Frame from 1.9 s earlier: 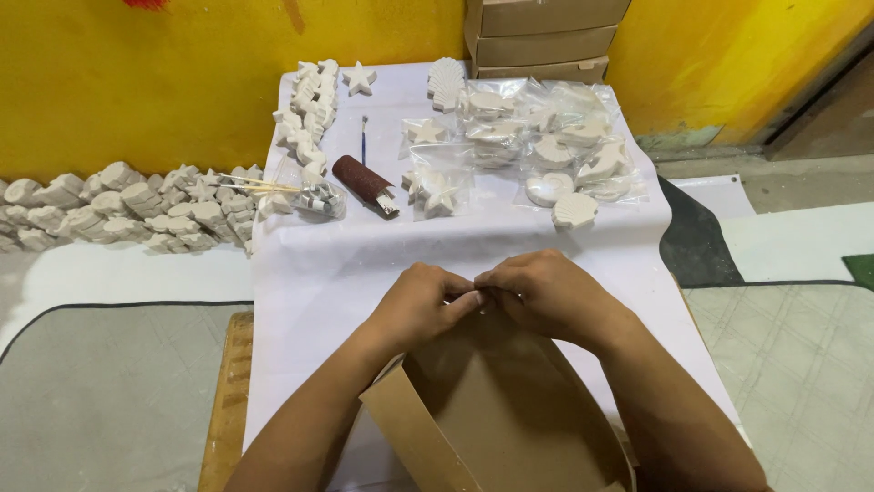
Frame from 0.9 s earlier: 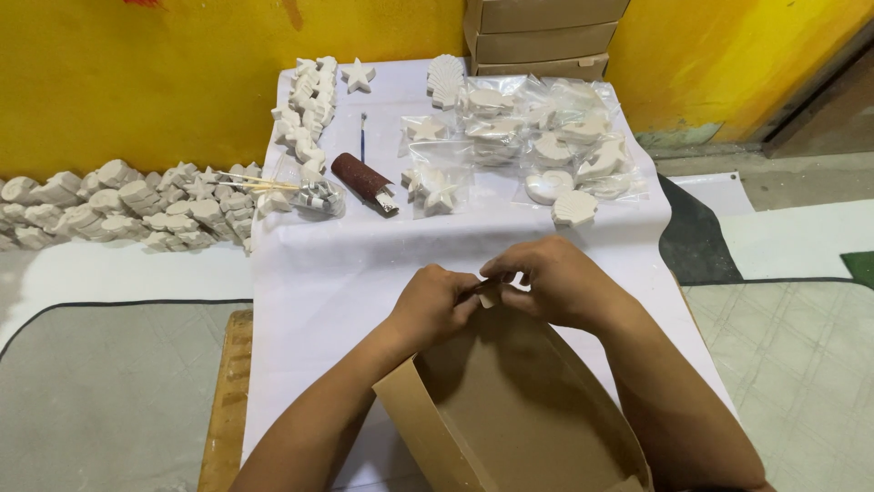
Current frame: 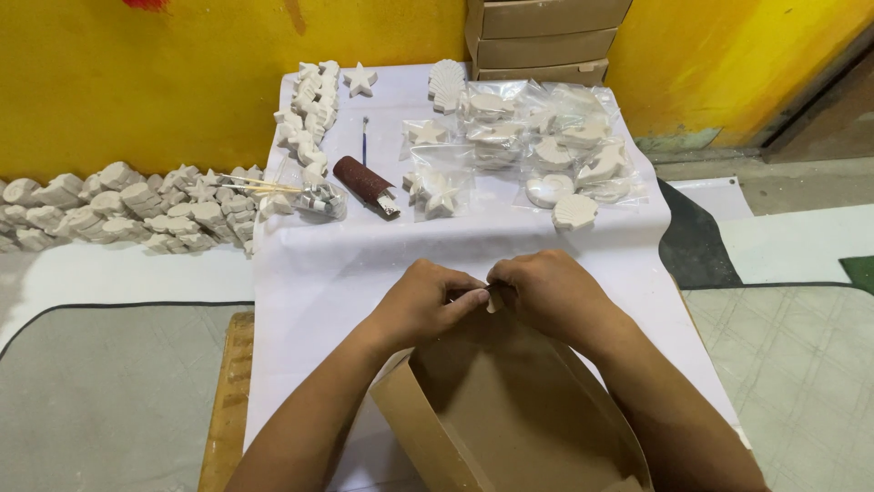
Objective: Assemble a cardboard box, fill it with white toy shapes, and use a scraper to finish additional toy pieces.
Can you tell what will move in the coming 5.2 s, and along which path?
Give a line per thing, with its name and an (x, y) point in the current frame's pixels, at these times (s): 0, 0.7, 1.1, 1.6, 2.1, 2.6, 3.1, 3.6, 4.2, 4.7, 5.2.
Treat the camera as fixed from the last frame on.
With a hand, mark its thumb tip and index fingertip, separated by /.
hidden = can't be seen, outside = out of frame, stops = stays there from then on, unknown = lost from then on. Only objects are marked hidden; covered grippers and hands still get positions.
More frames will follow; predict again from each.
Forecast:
brown cardboard box: (508, 403) (507, 402) (515, 403) (518, 366) (549, 259) (562, 294) (562, 293) (565, 291) (563, 294) (565, 295) (568, 286)
left hand: (479, 300)/(486, 295) (476, 307)/(480, 305) (479, 299)/(482, 305) (444, 255)/(458, 249) (433, 240)/(420, 203) (448, 279)/(461, 211) (454, 283)/(453, 214) (451, 271)/(458, 221) (449, 270)/(457, 219) (453, 270)/(451, 217) (466, 271)/(464, 221)
right hand: (513, 288)/(497, 286) (501, 301)/(485, 295) (486, 280)/(485, 284) (532, 241)/(516, 218) (469, 301)/(470, 270) (453, 268)/(455, 258) (479, 302)/(477, 282) (507, 294)/(485, 276) (460, 294)/(474, 264) (446, 276)/(475, 275) (491, 281)/(487, 251)

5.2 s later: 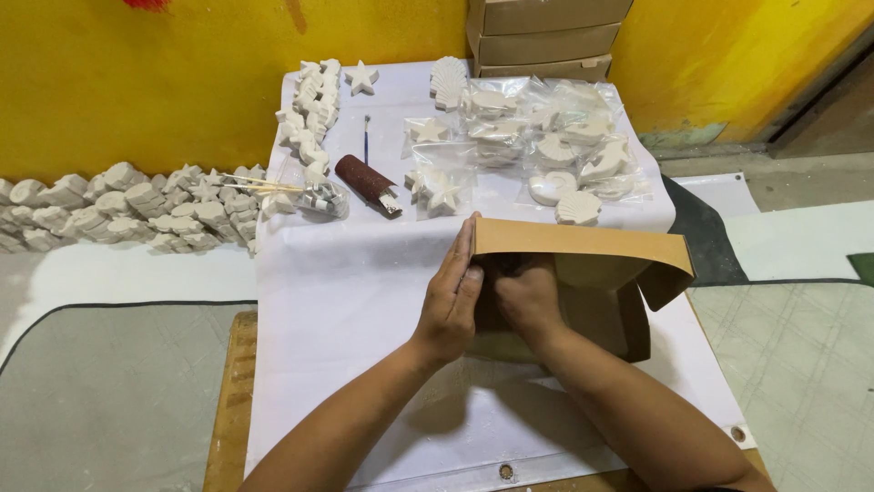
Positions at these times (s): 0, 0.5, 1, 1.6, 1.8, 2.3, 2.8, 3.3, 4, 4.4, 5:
brown cardboard box: (574, 284) (546, 274) (504, 276) (478, 258) (477, 262) (480, 275) (479, 273) (471, 283) (469, 301) (476, 343) (471, 342)
bagged white star: (441, 191) (441, 191) (441, 191) (441, 191) (441, 191) (441, 191) (441, 191) (441, 191) (441, 191) (441, 191) (409, 202)
left hand: (470, 270)/(468, 219) (458, 259)/(437, 201) (411, 243)/(406, 196) (383, 215)/(383, 183) (417, 243)/(411, 191) (416, 320)/(447, 242) (408, 322)/(439, 247) (402, 311)/(436, 248) (415, 298)/(411, 284) (372, 344)/(411, 323) (325, 307)/(386, 343)
right hand: (496, 280)/(491, 249) (459, 283)/(441, 261) (509, 251)/(493, 242) (578, 243)/(569, 190) (575, 247)/(567, 198) (575, 248)/(561, 209) (577, 247)/(561, 210) (563, 271)/(546, 222) (534, 285)/(523, 230) (527, 242)/(526, 222) (439, 192)/(439, 178)

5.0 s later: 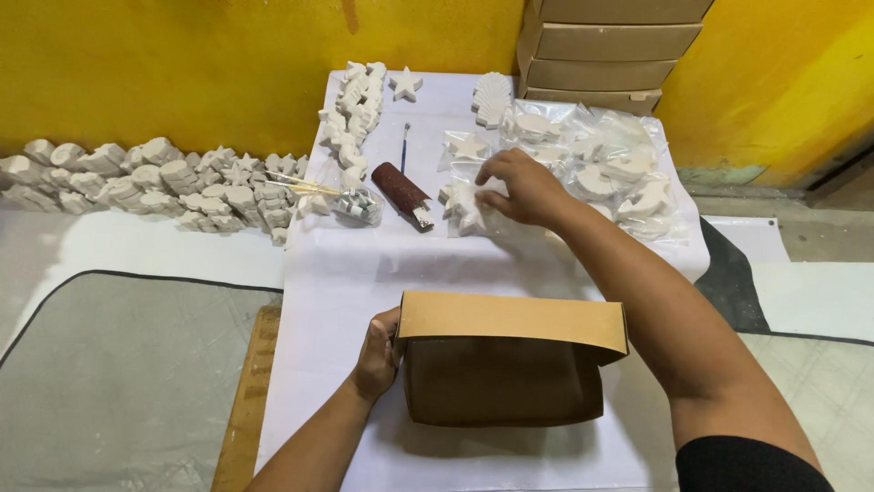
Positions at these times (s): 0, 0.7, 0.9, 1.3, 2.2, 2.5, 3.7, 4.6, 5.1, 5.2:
brown cardboard box: (508, 357) (504, 350) (504, 352) (505, 351) (503, 346) (500, 342) (513, 340) (509, 349) (505, 342) (504, 342)
bagged white star: (467, 209) (464, 202) (469, 209) (467, 224) (470, 215) (476, 204) (445, 371) stops
left hand: (366, 303)/(420, 346) (373, 302)/(414, 339) (377, 301)/(417, 338) (377, 301)/(415, 337) (426, 351)/(437, 327) (417, 336)/(437, 327) (427, 340)/(434, 329) (395, 330)/(445, 325) (389, 321)/(436, 327) (388, 319)/(433, 329)
right hand: (481, 197)/(482, 182) (478, 178)/(475, 187) (484, 193)/(476, 189) (477, 212)/(475, 207) (477, 229)/(481, 209) (489, 213)/(500, 202) (447, 364)/(459, 365) (608, 179)/(607, 175) (537, 176)/(542, 146) (536, 175)/(542, 149)

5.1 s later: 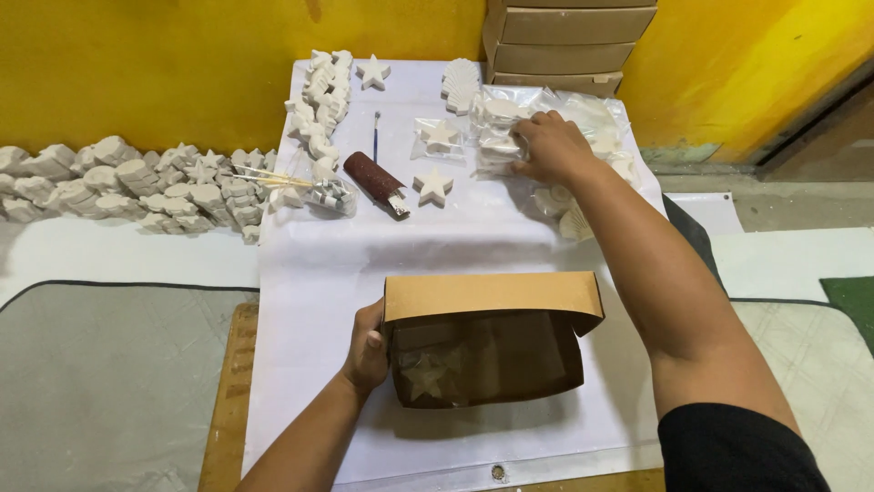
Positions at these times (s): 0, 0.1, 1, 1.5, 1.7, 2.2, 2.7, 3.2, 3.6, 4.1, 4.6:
bagged white dolphin: (503, 142) (501, 143) (487, 181) (547, 199) (528, 347) (482, 362) (481, 374) (475, 377) (478, 379) (481, 365) (481, 365)
bagged white spiral shell: hidden hidden hidden (504, 154) (504, 154) (504, 154) (504, 154) (504, 154) (504, 154) (504, 154) (484, 167)
left hand: (372, 326)/(419, 327) (370, 323)/(416, 329) (375, 318)/(416, 327) (382, 319)/(427, 304) (382, 319)/(428, 299) (385, 316)/(426, 321) (389, 319)/(427, 326) (388, 319)/(424, 327) (386, 318)/(429, 325) (378, 321)/(423, 313) (372, 317)/(422, 304)
right hand: (510, 168)/(514, 139) (510, 168)/(514, 141) (499, 199)/(500, 167) (562, 231)/(573, 182) (557, 373)/(548, 315) (484, 338)/(486, 311) (480, 375)/(478, 330) (467, 391)/(456, 364) (484, 391)/(473, 364) (520, 174)/(519, 152) (488, 183)/(497, 153)

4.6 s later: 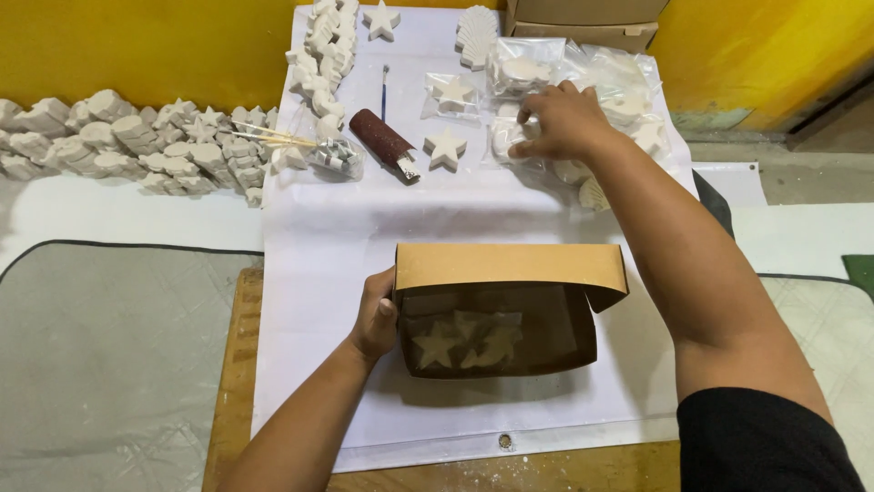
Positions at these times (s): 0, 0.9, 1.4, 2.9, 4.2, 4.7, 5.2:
bagged white spiral shell: (512, 138) (548, 143) (564, 336) (551, 344) (545, 319) stops
bagged rounded white shape: (523, 71) (523, 71) (523, 71) (523, 71) (504, 89) (505, 102) (640, 156)
left hand: (386, 301)/(437, 285) (392, 291)/(435, 298) (397, 296)/(442, 300) (397, 295)/(444, 303) (385, 285)/(425, 282) (385, 285)/(429, 278) (393, 281)/(433, 277)
right hand: (509, 154)/(520, 121) (556, 162)/(558, 117) (579, 346)/(585, 331) (580, 356)/(568, 356) (503, 118)/(510, 80) (509, 120)/(515, 97) (621, 194)/(671, 136)

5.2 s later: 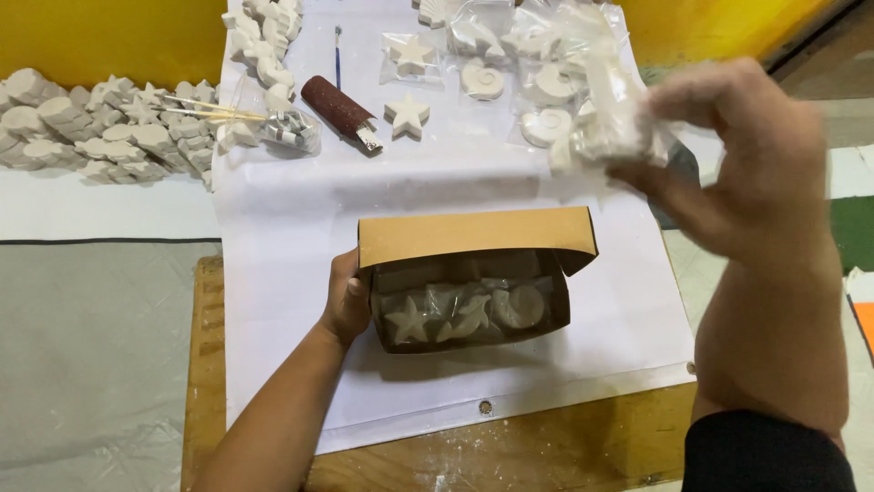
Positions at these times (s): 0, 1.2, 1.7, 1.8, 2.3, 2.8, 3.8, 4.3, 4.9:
bagged rounded white shape: (608, 134) (464, 280) (462, 281) (462, 282) (457, 280) (470, 279) stops
clear plastic cup of supplies: (292, 131) (292, 131) (292, 131) (292, 131) (292, 131) (282, 129) (351, 217) (357, 225) (351, 215)
wooden-handled paintbrush: hidden hidden hidden hidden hidden hidden (313, 191) (340, 200) (531, 303)
left hand: (357, 278)/(403, 266) (368, 274)/(408, 280) (367, 275)/(409, 281) (367, 277)/(407, 282) (346, 268)/(410, 268) (346, 252)/(409, 252) (386, 227)/(338, 197) (390, 223)/(339, 195) (381, 226)/(338, 197)
right hand: (590, 172)/(641, 106) (491, 294)/(499, 301) (485, 286)/(494, 288) (490, 282)/(497, 290) (486, 301)/(484, 303) (318, 132)/(275, 89) (385, 200)/(352, 178) (343, 183)/(350, 190) (591, 296)/(594, 293)

